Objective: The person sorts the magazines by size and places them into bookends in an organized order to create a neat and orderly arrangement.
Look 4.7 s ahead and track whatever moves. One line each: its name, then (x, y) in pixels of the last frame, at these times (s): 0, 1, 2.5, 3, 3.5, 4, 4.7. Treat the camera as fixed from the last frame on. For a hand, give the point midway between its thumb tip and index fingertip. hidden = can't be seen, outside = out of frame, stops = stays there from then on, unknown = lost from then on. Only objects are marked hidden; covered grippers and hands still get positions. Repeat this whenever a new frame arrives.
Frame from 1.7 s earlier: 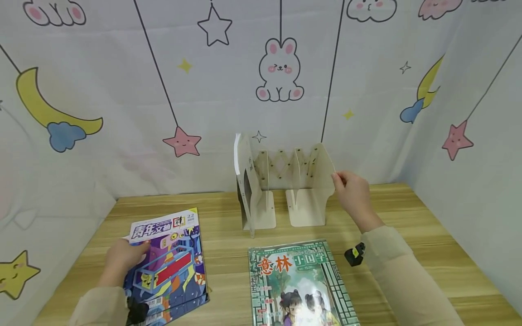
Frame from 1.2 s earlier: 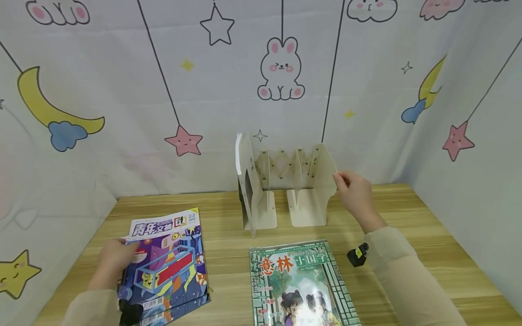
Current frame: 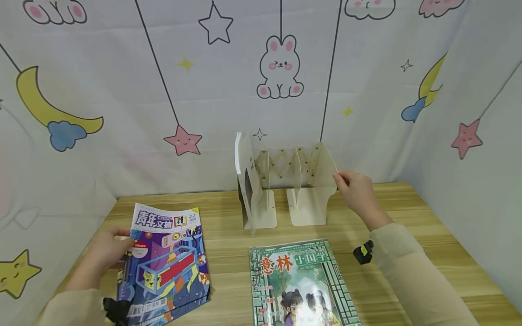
purple illustrated magazine: (167, 262) (166, 257) (176, 239) (179, 234) (180, 232) (184, 231) (188, 230)
left hand: (130, 235) (133, 228) (134, 232) (135, 234) (137, 235) (141, 236) (145, 236)

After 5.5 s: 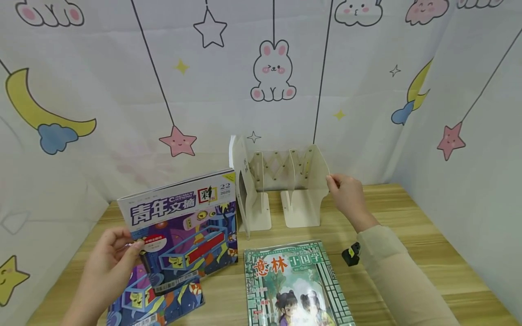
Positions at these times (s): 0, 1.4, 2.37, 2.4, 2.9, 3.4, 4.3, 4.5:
purple illustrated magazine: (184, 232) (205, 227) (216, 225) (216, 225) (223, 223) (229, 220) (237, 217) (239, 216)
left hand: (138, 234) (158, 233) (172, 232) (172, 232) (180, 232) (188, 231) (200, 231) (202, 230)

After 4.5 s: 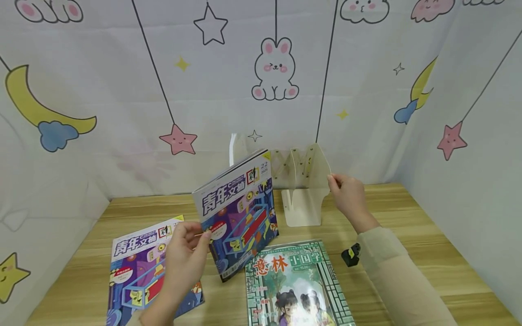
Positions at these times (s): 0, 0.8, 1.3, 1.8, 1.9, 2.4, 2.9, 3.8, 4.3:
purple illustrated magazine: (240, 216) (245, 213) (249, 211) (252, 211) (252, 211) (260, 208) (265, 204) (270, 197) (273, 192)
left hand: (203, 229) (211, 227) (217, 227) (224, 227) (226, 226) (236, 225) (244, 222) (253, 218) (259, 216)

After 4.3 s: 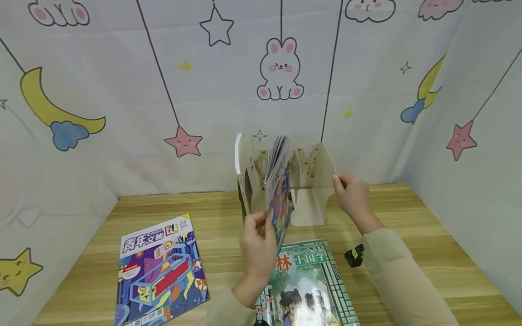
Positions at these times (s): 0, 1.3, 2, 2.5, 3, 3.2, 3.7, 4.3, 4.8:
purple illustrated magazine: (279, 192) (280, 186) (278, 183) stops
left hand: (264, 216) (267, 207) (268, 203) (268, 202) (268, 199) stops

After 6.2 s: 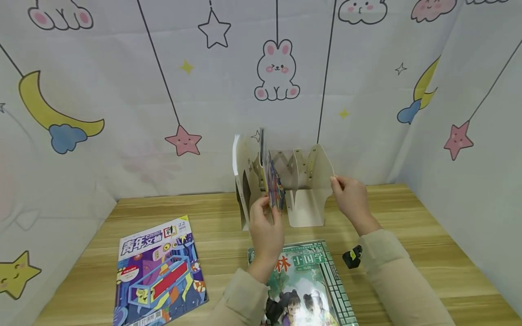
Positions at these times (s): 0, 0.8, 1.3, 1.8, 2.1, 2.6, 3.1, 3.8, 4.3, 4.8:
left hand: (268, 202) (266, 204) (265, 207) (262, 211) (260, 214) (255, 217) (248, 222) (240, 227) (236, 227) (230, 228)

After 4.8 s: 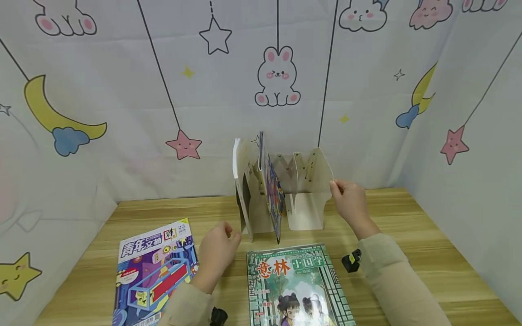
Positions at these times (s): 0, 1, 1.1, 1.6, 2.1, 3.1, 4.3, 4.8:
left hand: (231, 232) (217, 231) (216, 230) (210, 230) (201, 229) (183, 242) (168, 252) (164, 256)

